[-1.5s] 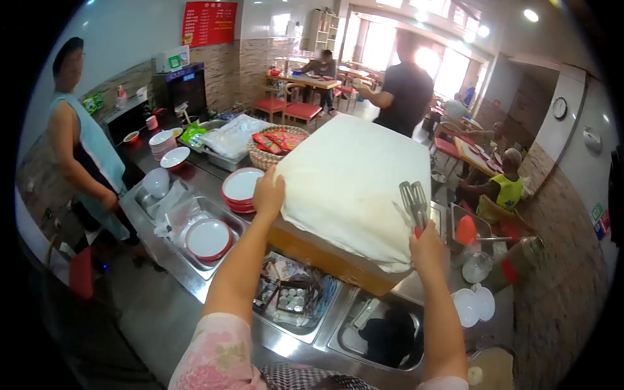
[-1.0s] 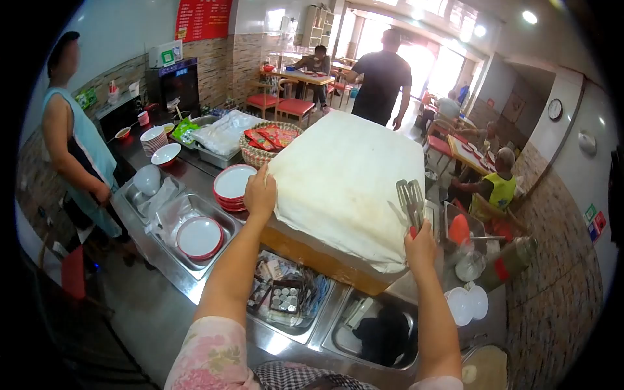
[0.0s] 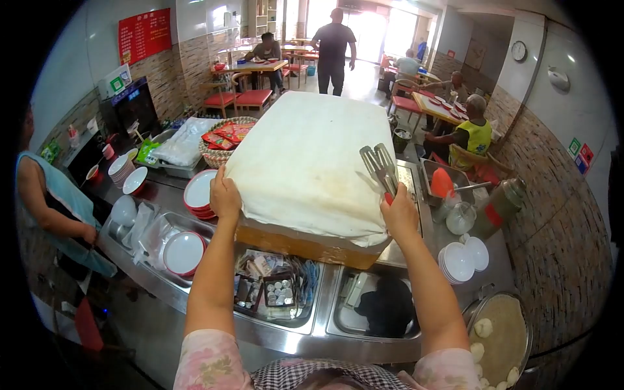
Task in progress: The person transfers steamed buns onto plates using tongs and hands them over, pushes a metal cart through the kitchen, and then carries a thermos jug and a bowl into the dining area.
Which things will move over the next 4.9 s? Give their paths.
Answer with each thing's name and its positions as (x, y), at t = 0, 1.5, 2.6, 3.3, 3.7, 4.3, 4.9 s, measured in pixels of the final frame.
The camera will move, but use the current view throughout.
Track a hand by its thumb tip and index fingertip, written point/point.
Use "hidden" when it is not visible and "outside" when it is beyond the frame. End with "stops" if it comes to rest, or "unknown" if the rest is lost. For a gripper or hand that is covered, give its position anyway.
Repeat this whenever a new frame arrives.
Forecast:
metal tongs with red grips: (382, 174) (384, 174) (383, 173) (384, 173) (383, 174) (351, 181) (351, 181)
right hand: (385, 199)/(401, 185) (385, 198)/(401, 184) (385, 199)/(402, 184) (385, 199)/(402, 184) (384, 200)/(400, 185) (387, 211)/(402, 190) (466, 278)/(465, 277)

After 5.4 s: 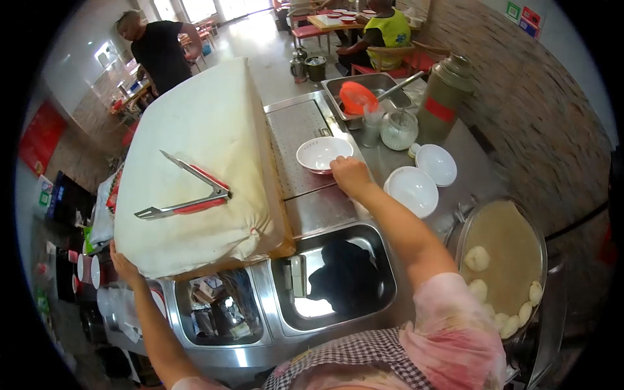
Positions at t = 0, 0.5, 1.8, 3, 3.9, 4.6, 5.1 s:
red and white bowl: (325, 154) (296, 124) (481, 317) hidden hidden hidden hidden
stainless steel cart: hidden hidden hidden (546, 329) (555, 360) (557, 351) (555, 345)
left hand: (116, 250)/(112, 240) (116, 252)/(113, 241) (450, 346)/(459, 328) (564, 259)/(567, 246) unknown
right hand: (338, 170)/(338, 169) (311, 161)/(307, 136) unknown

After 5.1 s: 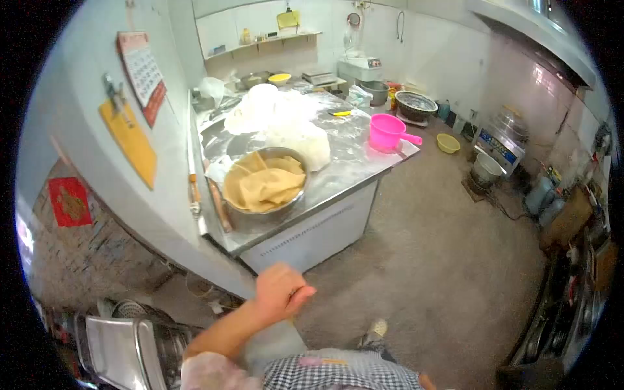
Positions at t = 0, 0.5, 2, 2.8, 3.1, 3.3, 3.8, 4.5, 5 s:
left hand: (311, 296)/(300, 294) (522, 139)/(528, 130) (437, 83)/(437, 81) (449, 106)/(449, 107) (447, 112)/(446, 113) (447, 109)/(446, 109) (449, 109)/(447, 110) (461, 113)/(460, 114) (471, 113)/(472, 115)
right hand: (413, 373)/(415, 373) (465, 239)/(464, 239) (471, 149)/(472, 152) (465, 105)/(465, 106) (468, 123)/(469, 125) (471, 125)/(474, 126) (471, 126)/(472, 125) (451, 115)/(449, 117) (454, 108)/(454, 115)

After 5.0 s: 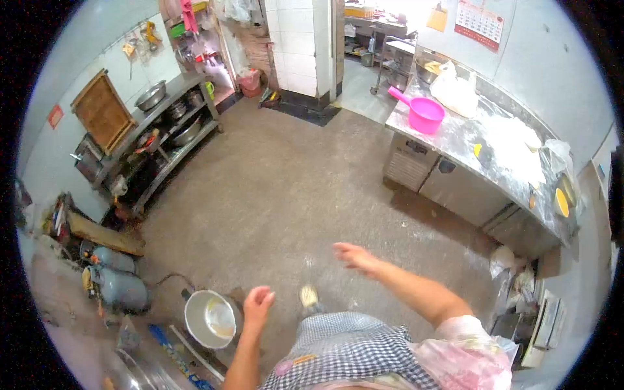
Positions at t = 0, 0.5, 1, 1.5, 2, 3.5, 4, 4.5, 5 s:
stainless steel cart: (398, 66) (398, 66) (398, 66) (398, 66) (398, 66) (420, 61) (423, 64) (430, 69) (439, 62)
left hand: (271, 297)/(268, 290) (290, 124)/(291, 122) (308, 60)/(309, 57) (335, 40)/(336, 39) (345, 37)/(345, 38) (390, 34)/(390, 35) (415, 42)/(413, 48) (422, 43)/(417, 49) (426, 44)/(425, 48)
right hand: (341, 255)/(336, 245) (292, 123)/(279, 122) (308, 58)/(301, 58) (336, 35)/(330, 38) (361, 38)/(360, 39) (398, 43)/(399, 44) (401, 41)/(402, 43) (414, 50)/(416, 51) (428, 41)/(430, 39)

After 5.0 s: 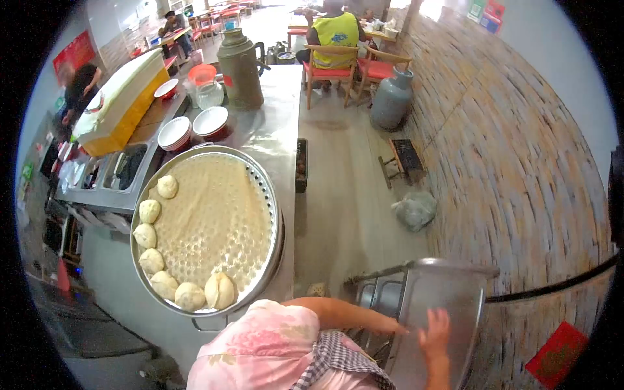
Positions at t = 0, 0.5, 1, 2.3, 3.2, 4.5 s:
olive green thermos jug: (240, 70) (240, 70) (240, 70) (272, 49) (290, 19) (238, 28)
stainless steel cart: (434, 327) (422, 294) hidden hidden hidden hidden
left hand: (406, 334)/(397, 334) (385, 209)/(383, 209) (289, 110)/(290, 113) (274, 15)/(258, 23) (298, 5)/(281, 9) (211, 54)/(208, 59)
right hand: (418, 335)/(430, 313) (437, 267)/(441, 261) (430, 226)/(432, 224) (288, 42)/(288, 46) (301, 12)/(298, 18) (244, 21)/(247, 21)

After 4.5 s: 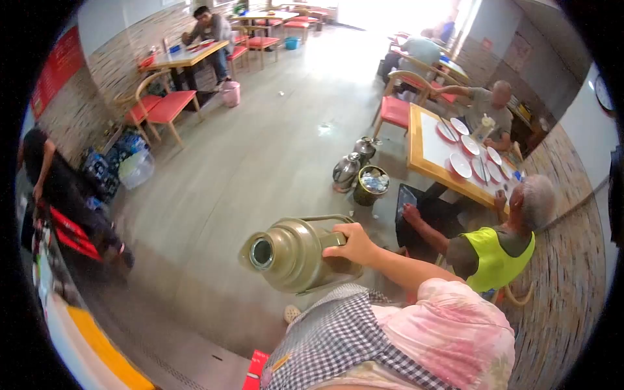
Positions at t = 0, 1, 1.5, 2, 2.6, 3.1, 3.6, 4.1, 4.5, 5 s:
red and white bowl: hidden (143, 214) (197, 115) (246, 96) (290, 88) (306, 84) (270, 71) (268, 45) (282, 31) (286, 21)
olive green thermos jug: (297, 254) (266, 120) (289, 103) (309, 104) (340, 102) (352, 86) (325, 49) (289, 33) (285, 21) (289, 15)
left hand: (211, 330)/(205, 326) (179, 178)/(176, 179) (198, 116)/(201, 116) (248, 91)/(250, 95) (286, 81)/(289, 85) (296, 72)/(297, 75) (267, 63)/(266, 66) (260, 34)/(259, 38) (273, 24)/(273, 26) (279, 17)/(279, 19)
right hand: (323, 256)/(334, 242) (274, 109)/(287, 111) (289, 95)/(301, 103) (312, 92)/(320, 104) (337, 91)/(342, 101) (353, 86)/(356, 91) (333, 48)/(334, 50) (296, 27)/(297, 30) (286, 19)/(288, 22) (289, 16)/(291, 16)

